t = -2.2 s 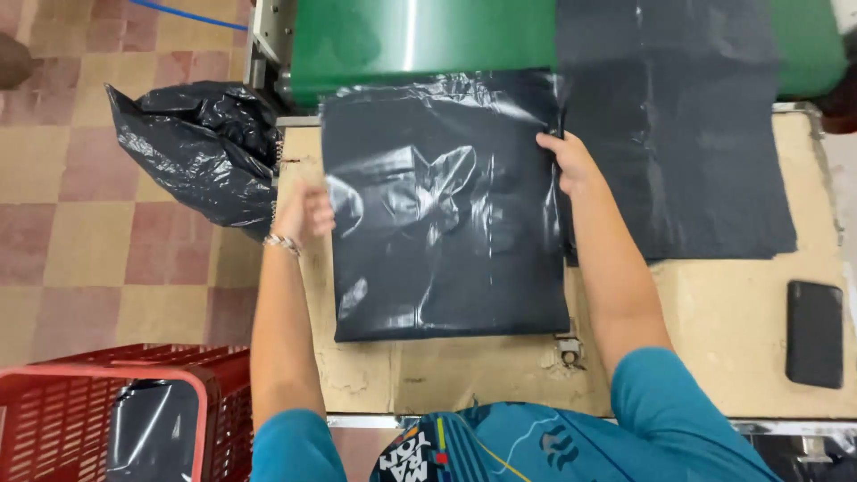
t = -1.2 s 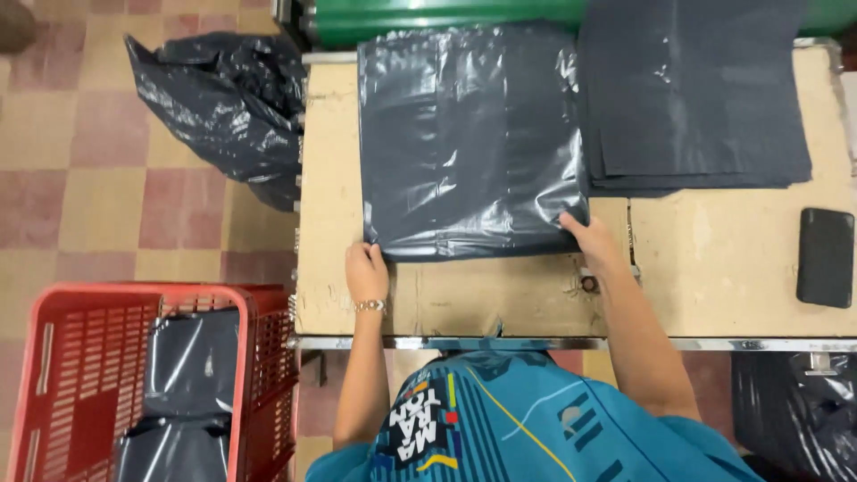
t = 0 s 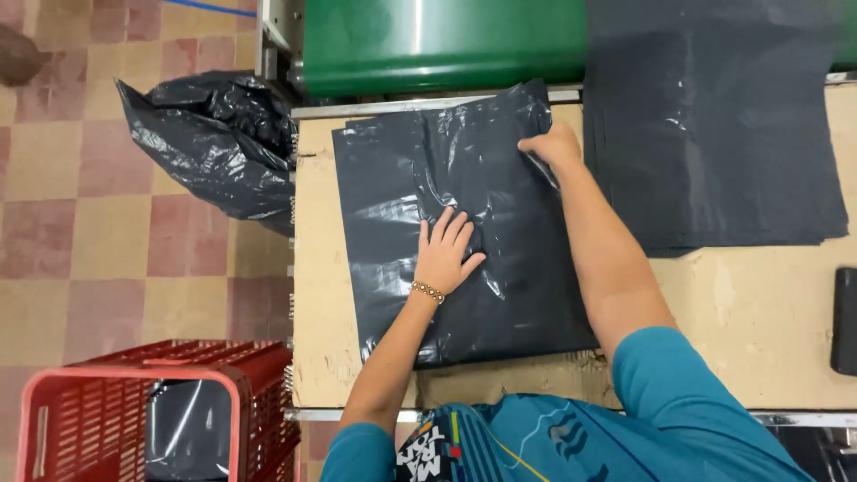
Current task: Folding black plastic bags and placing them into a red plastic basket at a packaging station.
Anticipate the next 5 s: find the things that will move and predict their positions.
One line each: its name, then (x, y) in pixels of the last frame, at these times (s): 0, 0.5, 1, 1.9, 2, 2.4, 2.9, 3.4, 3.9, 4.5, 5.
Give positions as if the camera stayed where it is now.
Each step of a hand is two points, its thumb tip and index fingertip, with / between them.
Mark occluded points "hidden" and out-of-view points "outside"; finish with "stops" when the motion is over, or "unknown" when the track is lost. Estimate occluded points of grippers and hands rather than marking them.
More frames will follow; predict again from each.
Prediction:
black plastic bag stack: (462, 230) (462, 281) (468, 290) (512, 296) (514, 294) (455, 300) (449, 305) stops
black plastic bag stack: (710, 123) (710, 123) (710, 123) (710, 123) (710, 123) (710, 123) (743, 149) (767, 138) outside (762, 236) (676, 187)
left hand: (484, 255)/(470, 226) (346, 222)/(390, 224) (371, 300)/(345, 277) (436, 273)/(435, 270) (453, 284)/(448, 286) (411, 279)/(394, 273) (683, 262)/(678, 211) (653, 238)/(667, 206) outside/(733, 478) (615, 120)/(651, 127) (566, 143)/(554, 125)
right hand: (515, 148)/(542, 133) (561, 280)/(558, 271) (573, 320)/(563, 303) (538, 349)/(530, 347) (545, 345)/(532, 343) (635, 341)/(621, 332) (809, 184)/outside outside outside outside (769, 80)/(797, 72)

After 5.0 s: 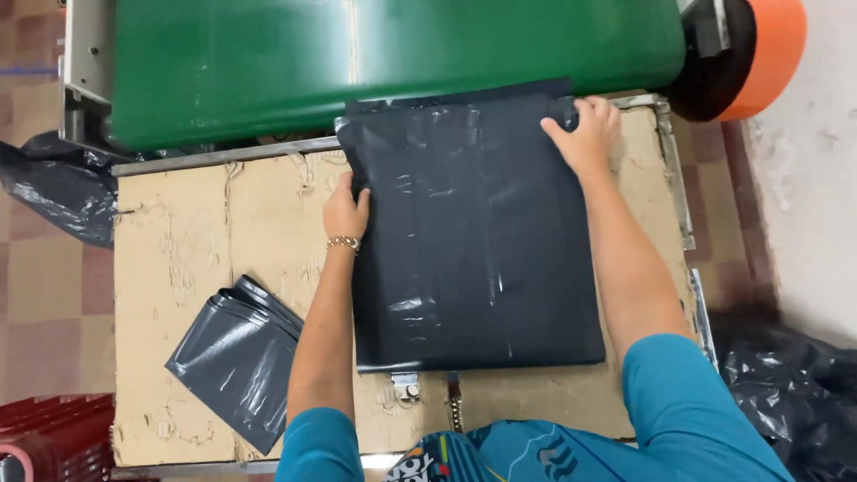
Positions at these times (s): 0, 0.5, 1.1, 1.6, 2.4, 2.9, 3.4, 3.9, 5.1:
black plastic bag stack: (471, 230) (475, 228) (469, 303) (475, 322) (541, 335) (538, 348) (258, 411) (211, 391) outside
left hand: (366, 190)/(351, 173) (402, 193)/(373, 168) (334, 219)/(381, 216) (420, 386)/(407, 354) (484, 283)/(478, 285) (503, 307)/(496, 290) (181, 423)/(162, 413) (211, 337)/(184, 314) outside
right hand: (543, 120)/(572, 110) (526, 124)/(556, 107) (563, 300)/(566, 312) (577, 378)/(565, 351) (566, 387)/(552, 375) (545, 390)/(548, 389) (375, 404)/(392, 384) (268, 406)/(293, 381) outside

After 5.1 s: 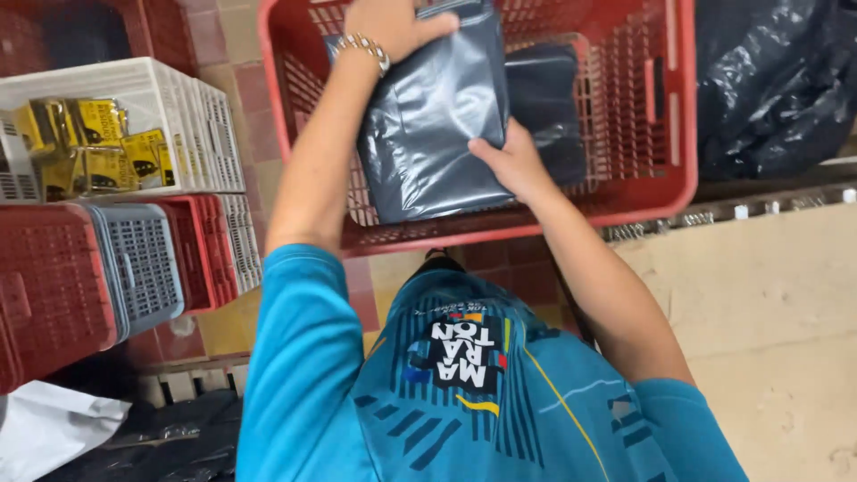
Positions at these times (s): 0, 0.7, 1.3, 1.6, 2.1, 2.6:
black plastic bag stack: (431, 118) (418, 105) (562, 191) hidden hidden hidden
left hand: (450, 29)/(399, 31) (432, 69)/(404, 48) (792, 297)/(795, 279) outside outside outside
right hand: (473, 141)/(480, 117) (398, 213)/(380, 202) (800, 386)/(796, 370) outside outside outside

